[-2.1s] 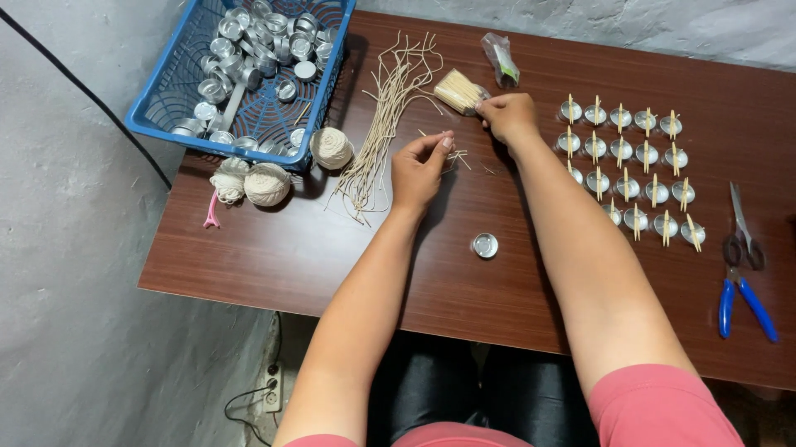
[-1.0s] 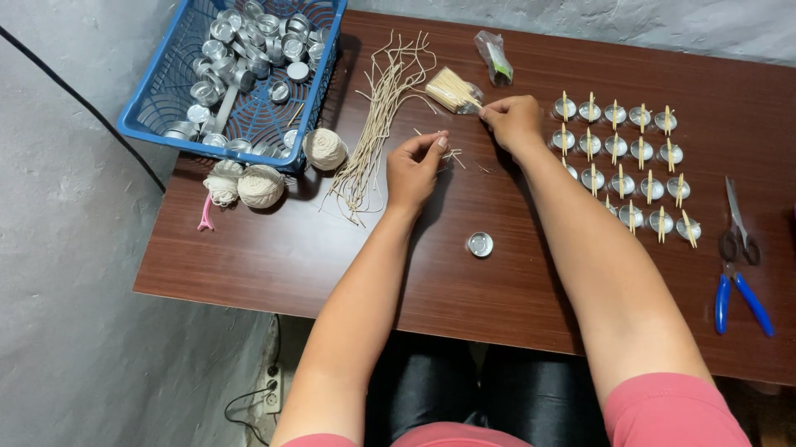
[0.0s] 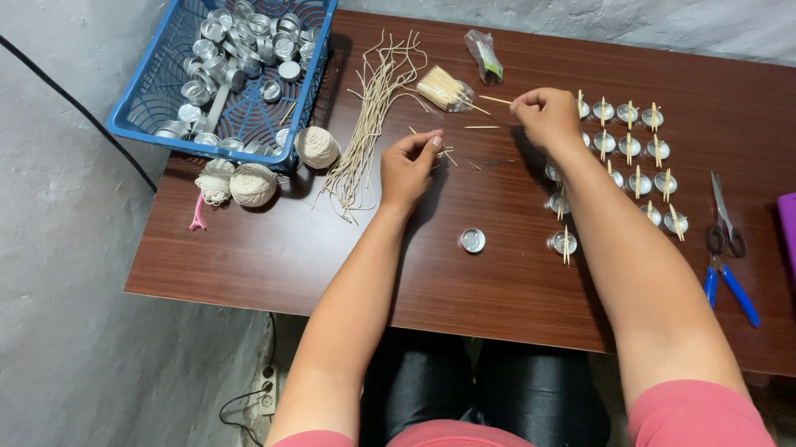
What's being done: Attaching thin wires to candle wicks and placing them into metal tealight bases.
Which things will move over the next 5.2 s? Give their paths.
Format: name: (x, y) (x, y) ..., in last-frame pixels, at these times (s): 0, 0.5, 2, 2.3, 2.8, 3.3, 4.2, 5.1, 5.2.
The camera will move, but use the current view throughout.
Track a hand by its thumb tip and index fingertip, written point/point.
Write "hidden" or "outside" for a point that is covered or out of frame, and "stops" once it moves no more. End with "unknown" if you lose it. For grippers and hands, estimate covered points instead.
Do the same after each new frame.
pair of wooden toothpicks: (496, 101) (483, 168) (497, 185) (502, 193) (492, 190) (503, 195) stops
short candle wick: (415, 132) hidden (476, 182) (506, 186) (492, 197) (493, 197) hidden hidden (475, 256)
left hand: (439, 138)/(438, 132) (483, 166)/(484, 162) (497, 195)/(492, 165) (501, 201)/(507, 185) (498, 197)/(503, 210) (505, 203)/(503, 226) (512, 200)/(499, 228) (508, 198)/(502, 223) (504, 202)/(502, 220)
right hand: (514, 109)/(512, 106) (497, 181)/(493, 185) (537, 179)/(531, 185) (529, 179)/(533, 175) (506, 192)/(510, 184) (513, 191)/(516, 176) (508, 194)/(505, 196) stops

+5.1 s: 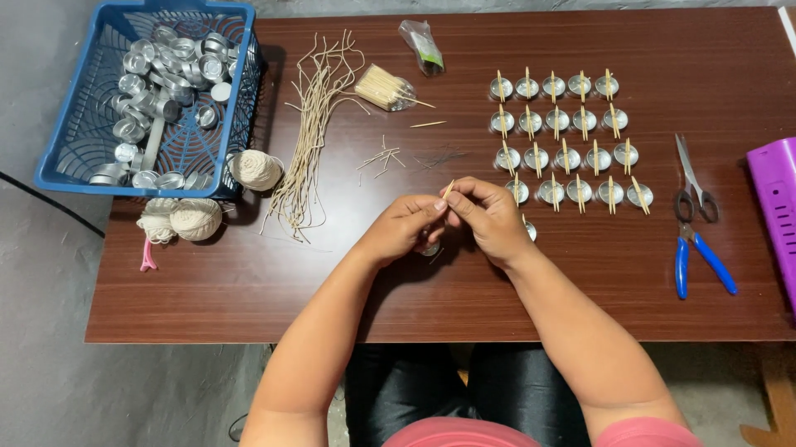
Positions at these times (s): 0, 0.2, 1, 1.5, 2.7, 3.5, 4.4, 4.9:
pair of wooden toothpicks: (446, 194) (446, 194) (374, 153) (385, 153) (449, 196) stops
short candle wick: hidden (434, 258) (434, 258) (448, 301) (459, 190) hidden hidden hidden
left hand: (447, 199)/(445, 226) (447, 203)/(449, 221) (378, 160)/(390, 156) (385, 161)/(399, 160) (446, 202)/(451, 202) (450, 207)/(453, 206) (450, 200)/(450, 201) (445, 200)/(447, 202)
right hand: (448, 192)/(443, 199) (448, 192)/(443, 198) (453, 267)/(443, 256) (461, 303)/(460, 296) (466, 189)/(467, 186) (461, 196)/(460, 181) (458, 202)/(456, 187) (454, 200)/(448, 191)

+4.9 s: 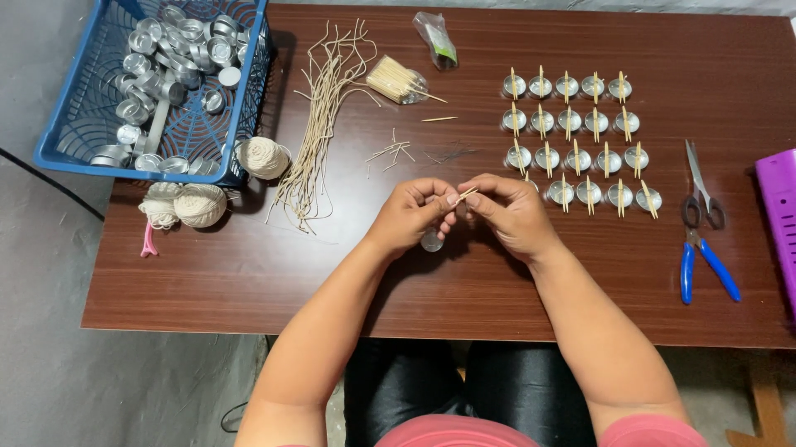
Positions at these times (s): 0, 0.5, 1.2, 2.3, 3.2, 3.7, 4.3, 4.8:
pair of wooden toothpicks: (463, 196) (461, 199) (462, 195) (460, 194) (423, 151) (421, 152) (422, 151) (458, 186)
left hand: (456, 197)/(458, 199) (460, 202)/(461, 210) (459, 199)/(463, 203) (460, 200)/(468, 197) (421, 163)/(426, 164) (418, 164)/(424, 164) (419, 162)/(425, 162) (451, 195)/(456, 195)
right hand: (467, 197)/(461, 188) (459, 198)/(457, 197) (469, 185)/(464, 185) (465, 188)/(464, 193) (490, 137)/(486, 129) (467, 144)/(474, 140) (479, 133)/(484, 129) (477, 181)/(465, 166)

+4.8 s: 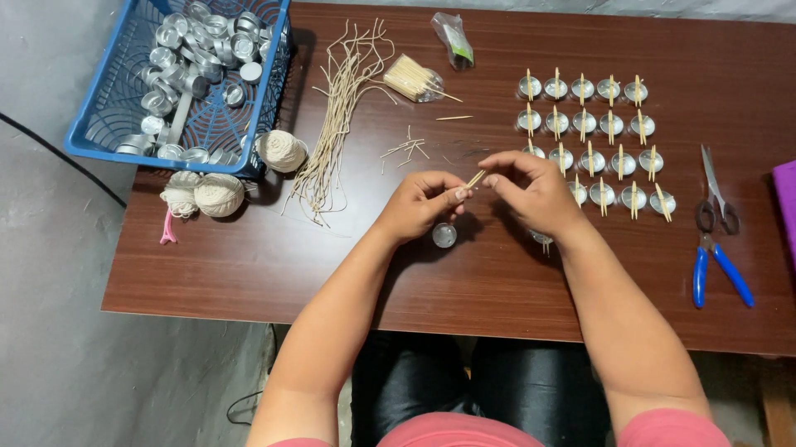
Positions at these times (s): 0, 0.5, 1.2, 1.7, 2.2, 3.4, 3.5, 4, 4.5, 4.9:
pair of wooden toothpicks: (473, 183) (482, 199) (481, 201) (480, 199) (478, 194) (477, 195) (477, 194) (478, 189) stops
thin wire: (488, 178) (487, 196) (484, 199) (484, 197) hidden hidden hidden hidden hidden hidden
left hand: (465, 191)/(470, 191) (471, 207)/(475, 208) (470, 207)/(473, 208) (470, 206)/(473, 207) (467, 204)/(470, 206) (468, 203)/(474, 202) (467, 202)/(473, 203) (470, 201)/(476, 203) (473, 199)/(474, 192) (470, 196)/(473, 187)
right hand: (491, 178)/(481, 163) (486, 209)/(474, 193) (482, 219)/(475, 201) (484, 208)/(474, 193) (480, 200)/(471, 186) (480, 194)/(480, 194) (482, 194)/(482, 194) (482, 190)/(485, 190) (484, 184)/(483, 184) (483, 182)/(480, 183)

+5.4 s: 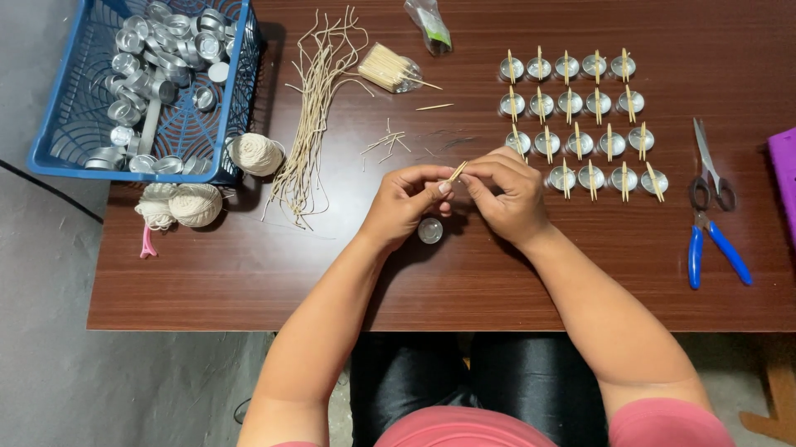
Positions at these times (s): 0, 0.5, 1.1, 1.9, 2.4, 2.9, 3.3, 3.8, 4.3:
pair of wooden toothpicks: (454, 175) (452, 172) (455, 192) (457, 176) (457, 175) (458, 173) (459, 188) (455, 187) (452, 174)
left hand: (448, 183)/(452, 170) (446, 181)/(451, 168) (446, 195)/(458, 186) (444, 186)/(454, 175) (451, 182)/(454, 171) (447, 183)/(455, 173) (449, 191)/(456, 181) (449, 189)/(456, 179) (445, 181)/(450, 171)
right hand: (462, 173)/(461, 174) (464, 169)/(463, 173) (464, 182)/(462, 183) (493, 158)/(481, 150) (460, 178)/(462, 176) (466, 175)/(462, 173) (465, 188)/(456, 179) stops

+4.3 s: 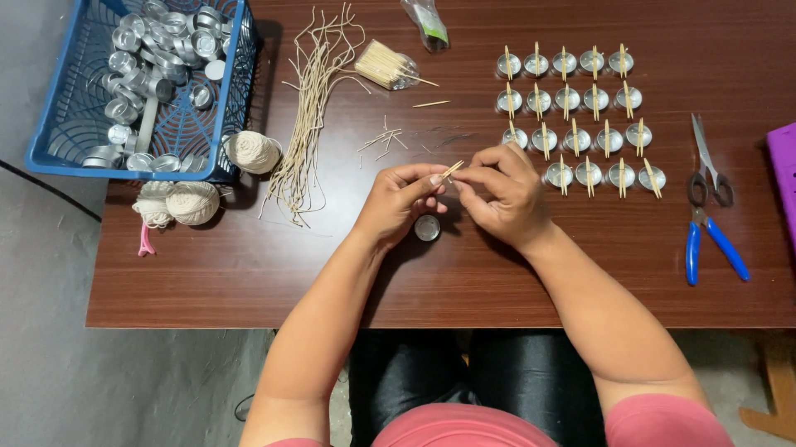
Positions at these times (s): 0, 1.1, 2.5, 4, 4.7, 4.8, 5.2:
pair of wooden toothpicks: (449, 171) (454, 199) (456, 188) (429, 229) stops
left hand: (442, 178)/(447, 169) (442, 202)/(449, 193) (451, 197)/(454, 192) (412, 182)/(411, 193) (404, 229)/(407, 213) (400, 247)/(403, 218) (421, 244)/(420, 217)
right hand: (458, 181)/(455, 177) (451, 197)/(450, 194) (459, 175)/(460, 181) (436, 208)/(431, 206) (449, 211)/(445, 207) (451, 220)/(445, 215) (447, 227)/(440, 220)

